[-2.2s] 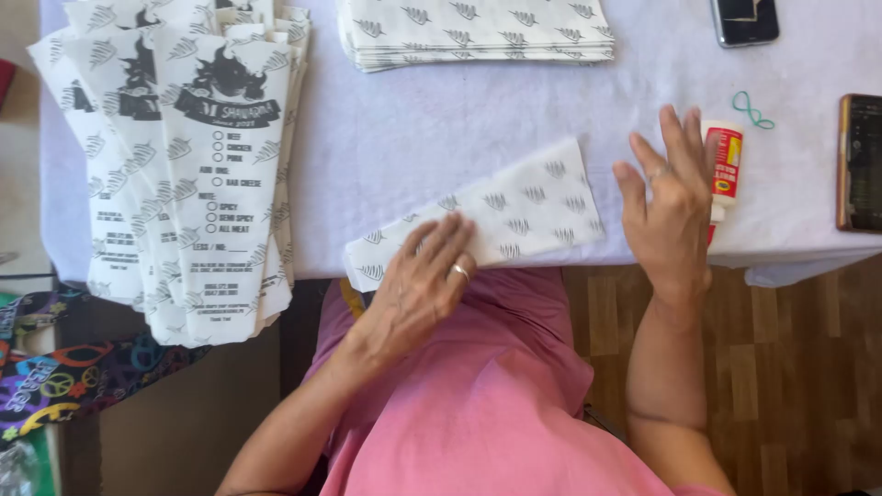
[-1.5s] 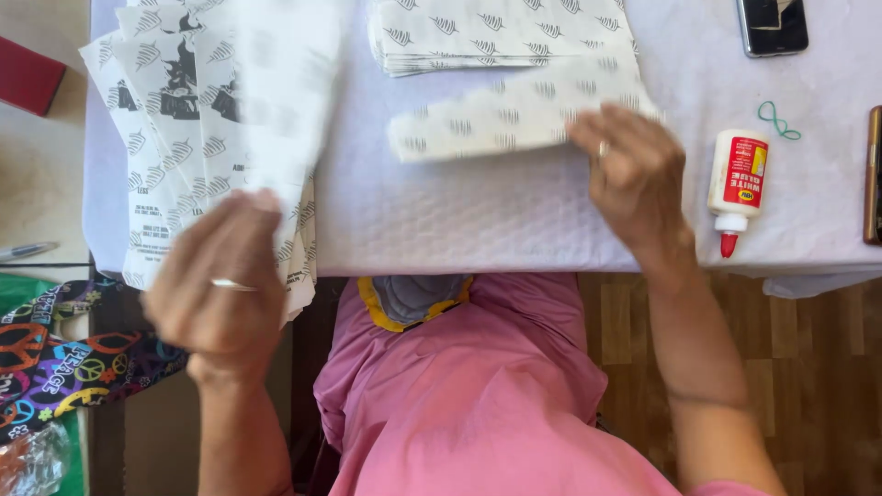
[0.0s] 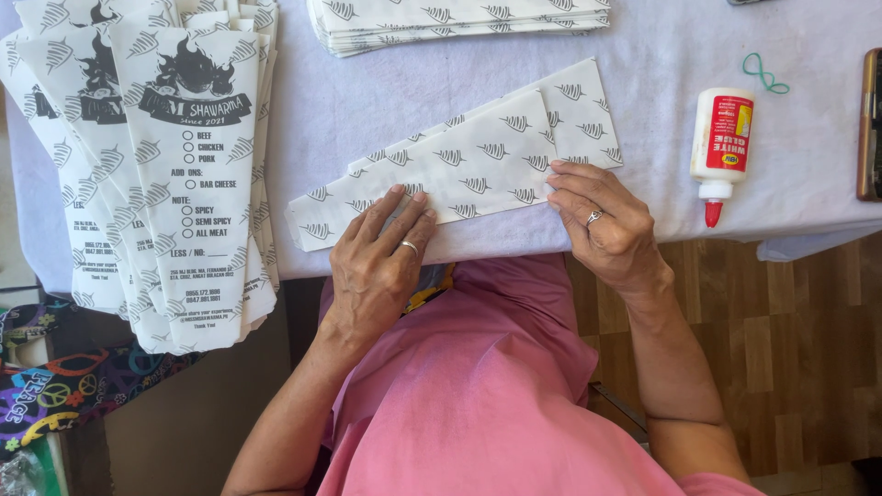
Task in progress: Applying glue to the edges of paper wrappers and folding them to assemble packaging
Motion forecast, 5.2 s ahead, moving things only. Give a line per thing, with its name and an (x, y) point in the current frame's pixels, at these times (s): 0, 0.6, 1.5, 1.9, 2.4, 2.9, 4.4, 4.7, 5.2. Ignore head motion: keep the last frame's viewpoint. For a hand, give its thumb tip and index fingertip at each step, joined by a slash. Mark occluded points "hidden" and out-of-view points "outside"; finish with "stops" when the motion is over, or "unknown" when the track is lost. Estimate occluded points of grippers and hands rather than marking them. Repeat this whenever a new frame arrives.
white glue bottle with red cap: (721, 146) (721, 146) (721, 146) (721, 146) (721, 142) (786, 166) (603, 169) (489, 180) (639, 143)
printed paper shawarma wrapper: (427, 176) (430, 175) (429, 189) (424, 222) (117, 168) (113, 181) stops
printed paper shawarma wrapper: (558, 117) (558, 117) (558, 117) (476, 134) (490, 144) (484, 146) (490, 142) (483, 131) (487, 150)
left hand: (424, 223)/(432, 217) (451, 246)/(456, 215) (446, 259)/(454, 222) (388, 261)/(420, 233) (124, 207)/(94, 192) (457, 193)/(458, 168) (426, 143)/(423, 152) (417, 138)/(421, 147) (449, 189)/(440, 164)
right hand: (550, 193)/(547, 196) (491, 272)/(498, 199) (484, 219)/(499, 126) (544, 197)/(571, 96) (709, 153)/(784, 119) (782, 176)/(817, 147) (596, 179)/(634, 159) (479, 203)/(520, 169) (652, 150)/(704, 124)

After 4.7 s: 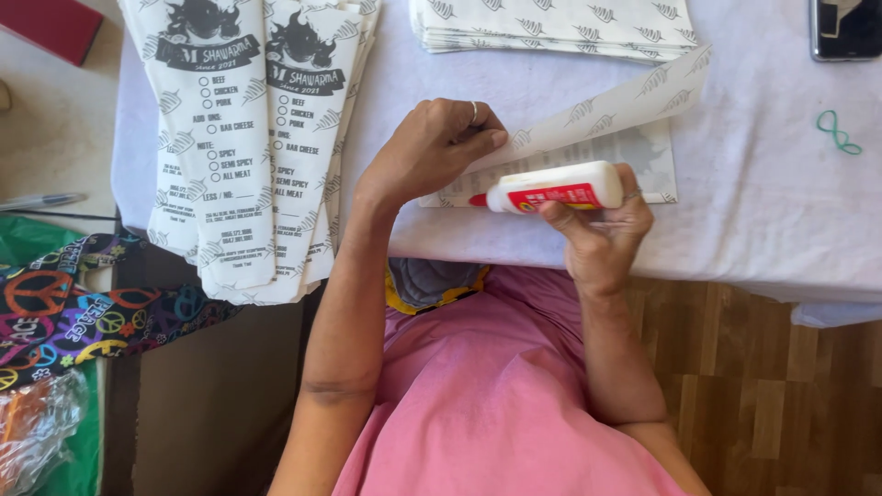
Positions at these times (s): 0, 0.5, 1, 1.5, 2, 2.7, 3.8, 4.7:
white glue bottle with red cap: (554, 190) (710, 177) (779, 203) (779, 203) (779, 203) (775, 195) (748, 220) (606, 201)
printed paper shawarma wrapper: (551, 143) (553, 162) (548, 159) (531, 153) (493, 249) (238, 147) stops
printed paper shawarma wrapper: (554, 17) (554, 17) (554, 17) (554, 17) (550, 5) (568, 179) (573, 170) (575, 156)
left hand: (495, 138)/(495, 148) (517, 192)/(511, 166) (540, 254)/(551, 185) (507, 256)/(434, 155) (455, 264)/(452, 274) (449, 197)/(452, 181) (518, 169)/(505, 180) (520, 146)/(498, 163)
right hand: (538, 210)/(584, 185) (723, 186)/(779, 169) (603, 222)/(624, 174) (638, 227)/(689, 167) (558, 51)/outside (761, 189)/(799, 157) (730, 224)/(796, 224) (594, 215)/(650, 197)

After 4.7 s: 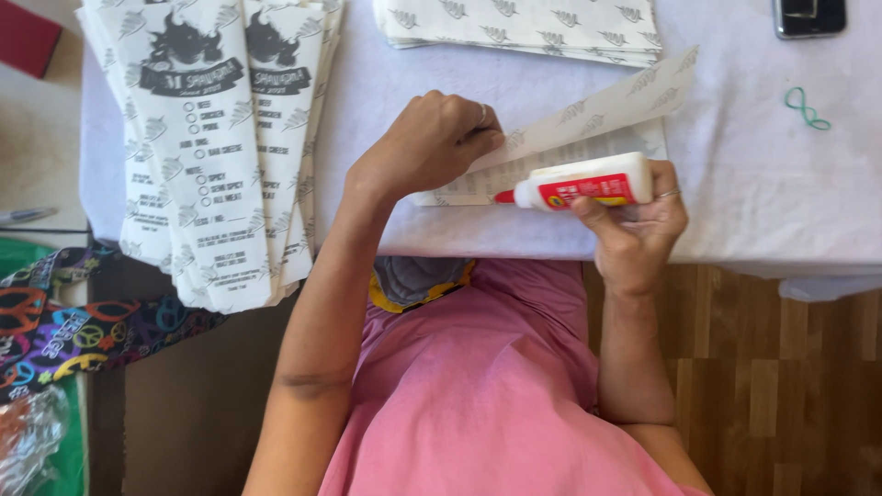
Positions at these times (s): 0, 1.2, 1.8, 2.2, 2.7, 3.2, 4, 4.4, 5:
white glue bottle with red cap: (582, 185) (767, 188) (767, 188) (767, 188) (765, 180) (757, 193) (793, 204) (690, 191) (472, 184)
printed paper shawarma wrapper: (549, 142) (552, 154) (494, 219) (241, 124) (207, 138) stops
printed paper shawarma wrapper: (518, 21) (518, 21) (518, 21) (522, 45) (525, 153) (528, 157) (539, 157) (537, 156) (521, 132)
left hand: (494, 134)/(473, 153) (521, 257)/(536, 189) (444, 259)/(478, 253) (215, 159)/(196, 157) (497, 205)/(498, 170) (473, 167)/(481, 185) (485, 160)/(471, 167) (484, 151)/(476, 159) (472, 137)/(472, 151)
right hand: (571, 200)/(625, 179) (511, 270)/(537, 184) (619, 108)/(640, 67) (595, 65)/(555, 50) (748, 181)/(798, 142) (735, 202)/(790, 183) (763, 202)/(836, 198) (674, 195)/(730, 195) (464, 197)/(506, 180)

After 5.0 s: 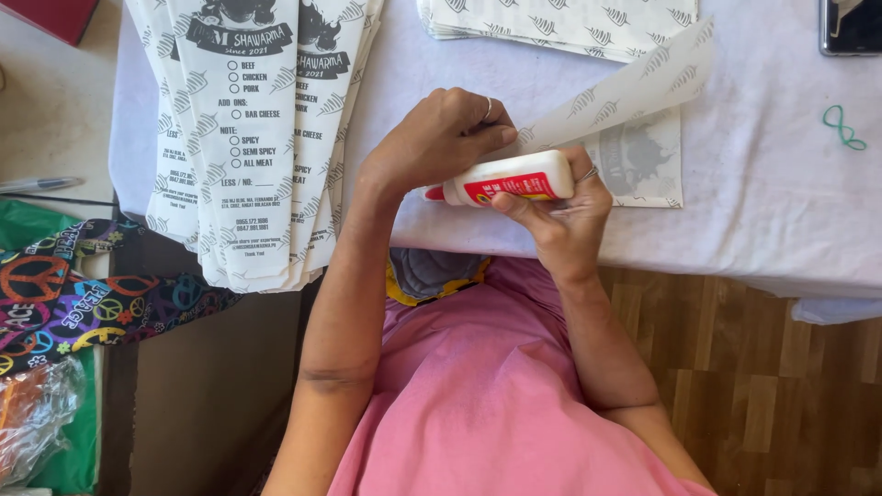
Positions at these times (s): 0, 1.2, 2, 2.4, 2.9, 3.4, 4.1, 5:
white glue bottle with red cap: (507, 180) (784, 196) (784, 196) (784, 196) (784, 196) (784, 196) (784, 196) (775, 207)
printed paper shawarma wrapper: (558, 131) (563, 154) (556, 156) (558, 156) (546, 158) (558, 160) (459, 190) (254, 107)
printed paper shawarma wrapper: (558, 19) (558, 19) (558, 19) (558, 19) (558, 19) (558, 19) outside (562, 137)
left hand: (507, 133)/(504, 147) (521, 197)/(526, 195) (446, 235)/(446, 197) (561, 254)/(551, 183) (538, 255)/(519, 181) (578, 258)/(535, 137) (425, 207)/(424, 172) (522, 186)/(527, 152)
right hand: (495, 193)/(539, 178) (629, 196)/(627, 198) (635, 248)/(670, 182) (659, 212)/(687, 159) (592, 177)/(628, 100) (592, 187)/(638, 101) (592, 74)/(589, 58) (779, 208)/(808, 177)

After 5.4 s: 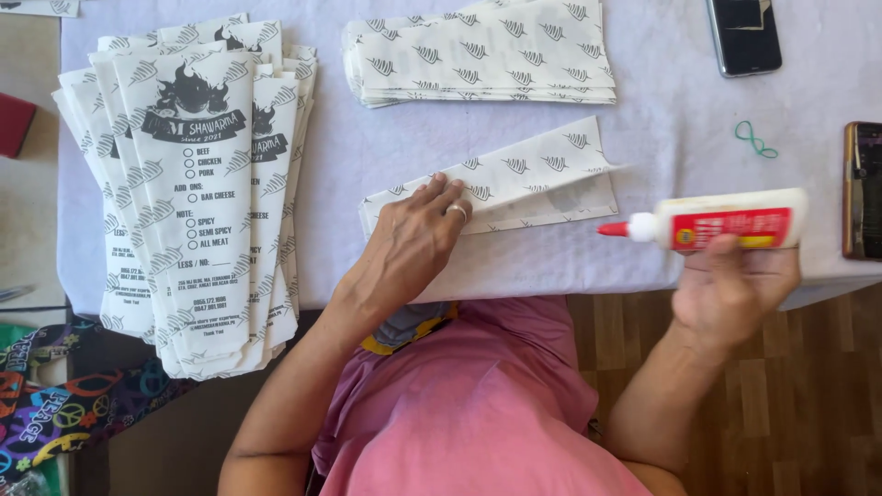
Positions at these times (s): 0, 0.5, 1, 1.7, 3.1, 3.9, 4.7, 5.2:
white glue bottle with red cap: (719, 223) (667, 212) (701, 209) (439, 219) (715, 209) (715, 209) (741, 224) (631, 233)
printed paper shawarma wrapper: (496, 189) (504, 185) (504, 179) (493, 174) (476, 182) (204, 187) (231, 190) (231, 190)
printed paper shawarma wrapper: (485, 55) (485, 55) (485, 55) (485, 55) (485, 55) (499, 189) (512, 187) (507, 192)
left hand: (447, 213)/(458, 213) (456, 181)/(440, 194) (453, 169)/(436, 180) (451, 161)/(445, 166) (525, 304)/(487, 196) (212, 220)/(135, 188) (463, 226)/(475, 220) (461, 208)/(451, 214)
right hand: (725, 238)/(757, 206) (661, 216)/(708, 208) (697, 211)/(738, 223) (436, 236)/(469, 205) (579, 203)/(612, 137) (569, 222)/(528, 196) (734, 237)/(748, 222) (612, 240)/(664, 241)

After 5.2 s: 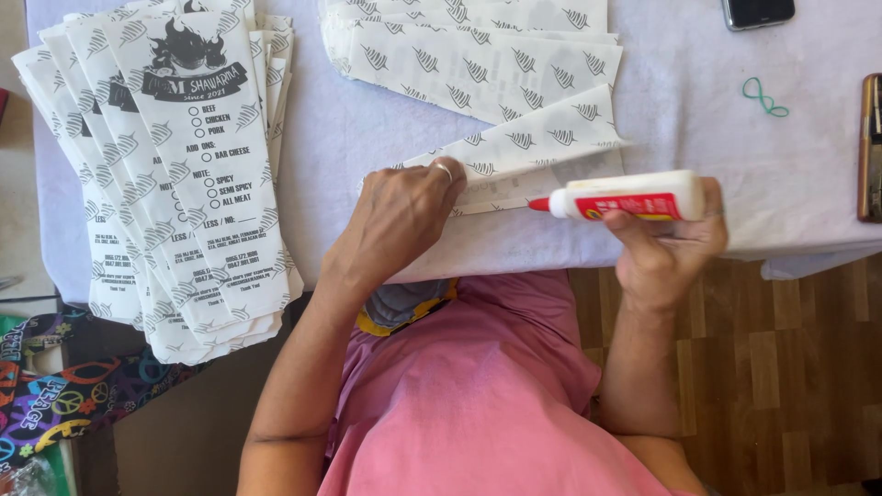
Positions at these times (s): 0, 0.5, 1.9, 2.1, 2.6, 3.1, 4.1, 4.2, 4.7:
white glue bottle with red cap: (628, 198) (759, 192) (699, 151) (721, 163) (727, 166) (727, 166) (724, 176) (728, 182) (664, 183)
printed paper shawarma wrapper: (499, 163) (504, 160) (496, 163) (495, 164) (497, 162) (499, 197) (197, 172) stops
printed paper shawarma wrapper: (480, 72) (480, 72) (480, 72) (480, 72) (480, 72) (480, 72) (483, 133) (488, 134) (493, 148)
left hand: (450, 181)/(440, 187) (447, 163)/(432, 172) (454, 233)/(473, 189) (461, 237)/(470, 203) (430, 252)/(446, 207) (474, 253)/(510, 225) (458, 181)/(459, 142) (460, 182)/(462, 155) (445, 156)/(439, 163)
right hand: (610, 208)/(665, 208) (743, 189)/(821, 169) (712, 145)/(753, 137) (741, 158)/(769, 127) (558, 249)/(586, 169) (592, 130)/(602, 91) (712, 199)/(756, 188) (711, 203)/(747, 181) (641, 191)/(692, 192)

